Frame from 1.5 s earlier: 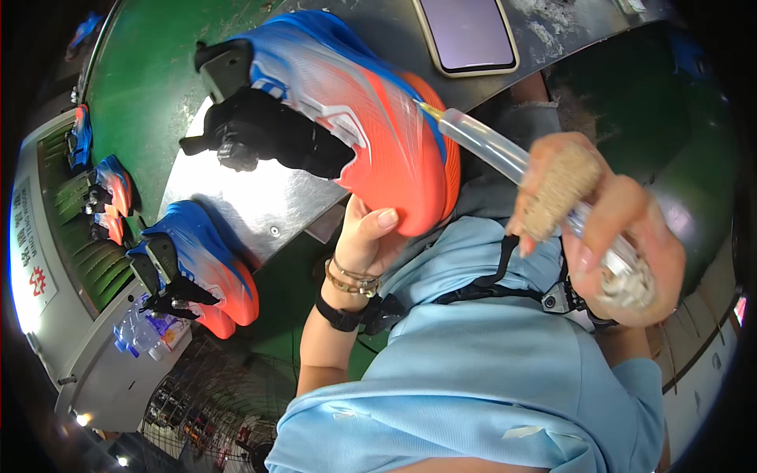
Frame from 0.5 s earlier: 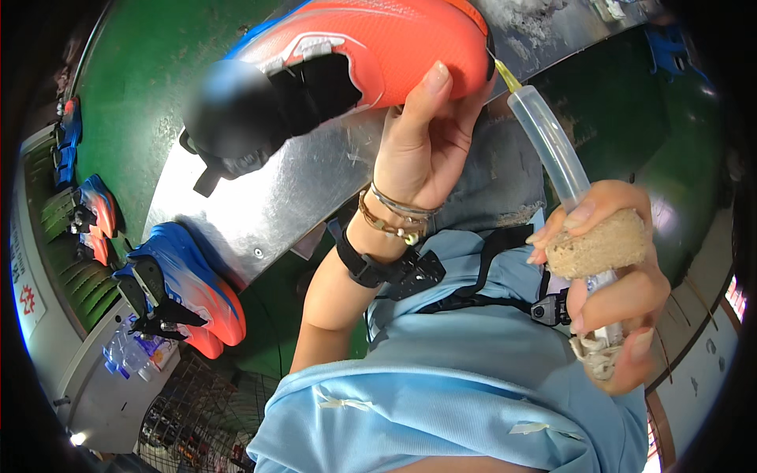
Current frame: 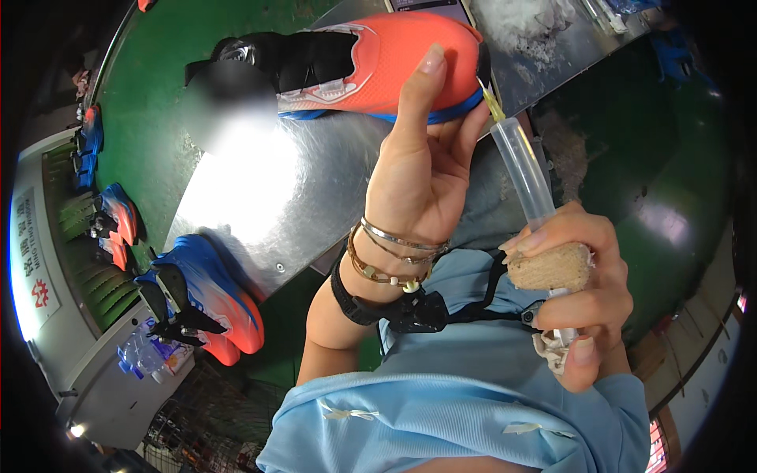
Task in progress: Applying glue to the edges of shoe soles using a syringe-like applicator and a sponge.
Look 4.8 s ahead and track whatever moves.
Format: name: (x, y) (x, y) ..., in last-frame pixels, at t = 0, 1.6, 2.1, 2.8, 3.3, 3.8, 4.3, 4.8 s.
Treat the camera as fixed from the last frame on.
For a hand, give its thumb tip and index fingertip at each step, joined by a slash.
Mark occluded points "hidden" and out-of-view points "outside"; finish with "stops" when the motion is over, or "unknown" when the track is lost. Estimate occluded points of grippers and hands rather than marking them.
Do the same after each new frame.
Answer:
clear glue syringe with yellow tip: (530, 189) (587, 79) (590, 55) (584, 103) (548, 174) (495, 149) (428, 162) (453, 189)
tan sponge: (551, 267) (595, 109) (602, 83) (637, 168) (668, 252) (596, 211) (490, 189) (500, 212)
coral and blue sneaker: (349, 69) (117, 190) stops
coral and blue sneaker: hidden outside (255, 82) (281, 196) (299, 176) (268, 131) (276, 141) (282, 147)
left hand: (421, 54)/(442, 55) outside (238, 122)/(257, 103) (211, 194)/(179, 135) (368, 194)/(262, 38) (222, 134)/(193, 29) (146, 97)/(165, 56) (145, 86)/(169, 71)
right hand: (576, 361)/(538, 322) (619, 147)/(586, 157) (626, 117)/(595, 128) (704, 250)/(633, 264) unknown

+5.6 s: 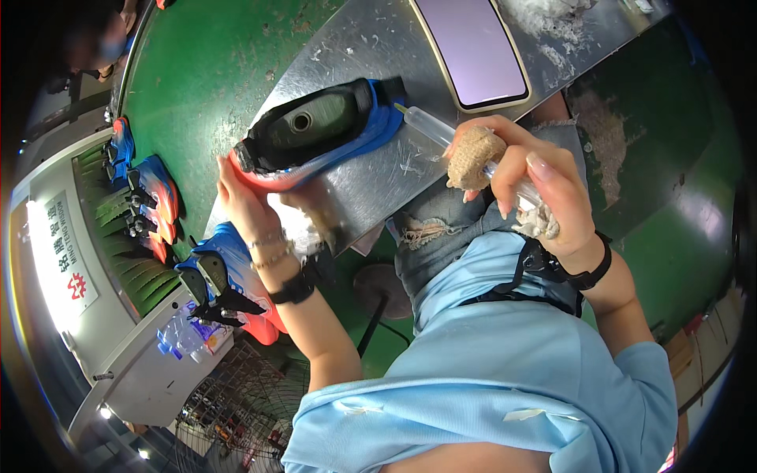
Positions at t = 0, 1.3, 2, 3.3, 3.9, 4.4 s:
clear glue syringe with yellow tip: (447, 137) (549, 226) (610, 212) (591, 209) (647, 196) (651, 38)
tan sponge: (474, 158) (590, 257) (641, 268) (598, 280) (647, 282) (664, 84)
coral and blue sneaker: (319, 132) (388, 175) (420, 124) (392, 76) (315, 66) (155, 172)
left hand: (220, 162)/(236, 154) (447, 240)/(464, 180) (491, 148)/(503, 95) (472, 48)/(500, 47) (387, 48)/(406, 35) (161, 148)/(173, 134)
right hand: (537, 156)/(504, 206) (665, 280)/(607, 327) (700, 328)/(634, 341) (619, 360)/(587, 325) (632, 375)/(611, 321) (676, 186)/(647, 101)

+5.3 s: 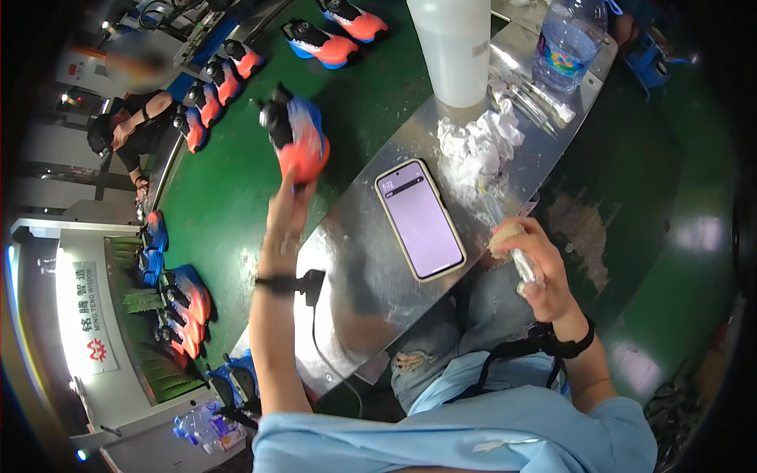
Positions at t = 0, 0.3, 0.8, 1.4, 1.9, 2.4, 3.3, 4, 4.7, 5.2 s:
clear glue syringe with yellow tip: (502, 225) (511, 256) (439, 321) (454, 338) (437, 320) (422, 325) (441, 323) (406, 304) (418, 339) (484, 343)
tan sponge: (506, 236) (496, 236) (478, 340) (521, 376) (491, 348) (459, 337) (463, 333) (423, 312) (437, 344) (513, 363)
coral and blue sneaker: (298, 136) (327, 325) (290, 401) (319, 367) (315, 343) (328, 318) (338, 303) (349, 314) (367, 332) (380, 315)
left hand: (289, 167)/(299, 166) (314, 376)/(324, 363) (263, 346)/(255, 319) (359, 380)/(305, 285) (300, 340)/(266, 260) (253, 303)/(245, 246) (238, 272)/(236, 253) (310, 364)/(324, 360) (384, 380)/(391, 348) (420, 333)/(437, 287)
right hand: (522, 288)/(502, 246) (519, 275)/(492, 238) (611, 372)/(486, 360) (576, 404)/(553, 444) (547, 344)/(513, 407) (520, 320)/(480, 378) (512, 328)/(484, 366) (462, 299)/(444, 342) (495, 340)/(458, 349) (579, 368)/(524, 411)

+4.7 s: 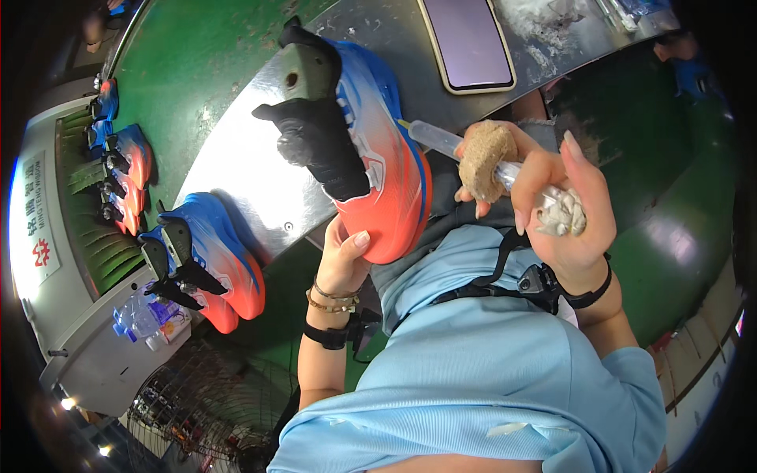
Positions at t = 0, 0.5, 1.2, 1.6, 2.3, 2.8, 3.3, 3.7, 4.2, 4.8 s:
clear glue syringe with yellow tip: (454, 147) (567, 170) (600, 151) (581, 137) (682, 95) (646, 155) (467, 78) (660, 153) (657, 279) (652, 235)
tan sponge: (486, 160) (608, 213) (630, 200) (601, 210) (686, 133) (652, 113) (453, 142) (647, 165) (652, 278) (647, 236)
coral and blue sneaker: (355, 148) (382, 111) (395, 75) (376, 31) (136, 106) (135, 113) stops
pair of coral and blue sneakers: (206, 260) (206, 260) (206, 260) (206, 260) (206, 260) (205, 242) (210, 237) (169, 175) hidden hidden
left hand: (364, 236)/(373, 196) (436, 160)/(457, 115) (465, 72)/(483, 47) (446, 6)/(475, 15) (129, 143)/(129, 140) (212, 253)/(186, 252) (214, 235)/(177, 236) (225, 209)/(121, 202) unknown
right hand: (576, 173)/(524, 172) (699, 236)/(612, 297) (718, 283)/(617, 296) (673, 311)/(580, 285) (694, 200)/(661, 167) (620, 165)/(616, 154) (423, 239)/(433, 214) (614, 187)/(623, 178) (644, 270)/(648, 271) (637, 237)/(639, 236)

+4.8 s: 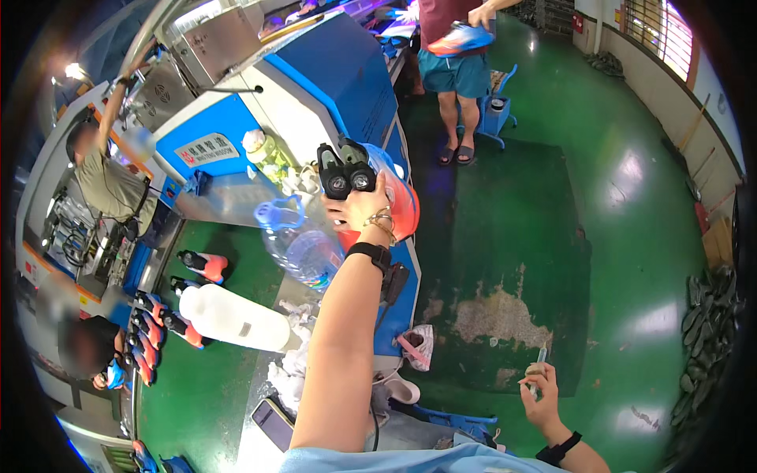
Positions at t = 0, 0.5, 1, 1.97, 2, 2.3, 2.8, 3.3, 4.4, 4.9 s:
clear glue syringe with yellow tip: (539, 364) (524, 361) (484, 94) (450, 337) (436, 342) (326, 381) (315, 400) (363, 367) (452, 349) (449, 346)
tan sponge: (535, 372) (520, 368) (486, 111) (457, 349) (445, 353) (333, 389) (325, 412) (373, 385) (449, 359) (450, 357)
coral and blue sneaker: (183, 329) (183, 329) (183, 329) (183, 329) (183, 329) (183, 329) (190, 334) (244, 465) hidden hidden
pair of coral and blue sneakers: (367, 189) (365, 199) (356, 193) (353, 205) (353, 205) (353, 205) hidden hidden hidden hidden
left hand: (380, 170)/(353, 195) (382, 170)/(350, 170) (368, 163)/(340, 159) (340, 383)/(344, 364) (299, 403)/(303, 389) (193, 387)/(207, 386) (185, 335)/(197, 332) (222, 441)/(231, 437) (359, 166)/(374, 121) (373, 182)/(358, 136)
right hand: (523, 390)/(526, 385) (510, 385)/(510, 378) (482, 151)/(474, 139) (464, 376)/(456, 356) (454, 384)/(443, 362) (354, 414)/(340, 402) (341, 437)/(326, 433) (392, 403)/(378, 361) (449, 372)/(446, 349) (449, 371)/(445, 350)

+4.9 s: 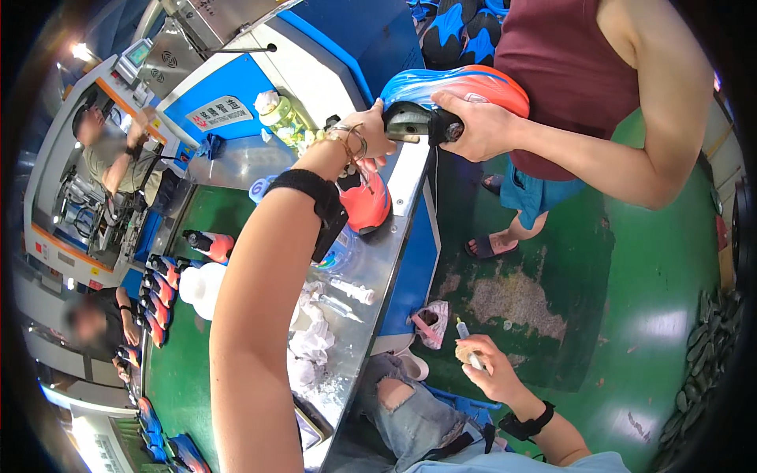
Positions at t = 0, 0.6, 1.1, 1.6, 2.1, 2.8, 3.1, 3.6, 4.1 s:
clear glue syringe with yellow tip: (467, 341) (472, 335) (466, 335) (483, 304) (486, 316) (324, 391) (330, 407) (341, 411) (339, 405)
tan sponge: (466, 352) (471, 347) (466, 347) (483, 318) (485, 324) (336, 402) (337, 415) (330, 408) (340, 408)
left hand: (394, 150)/(379, 96) (409, 106)/(385, 60) (345, 217)/(337, 175) (422, 217)/(388, 201) (406, 274)/(408, 252) outside outside/(306, 467) outside outside/(218, 469)
right hand: (464, 368)/(461, 345) (467, 364)/(464, 339) (465, 366)/(460, 340) (483, 335)/(483, 307) (493, 338)/(486, 313) (359, 414)/(334, 392) (359, 422)/(337, 400) (349, 416)/(327, 397) (346, 413)/(330, 395)

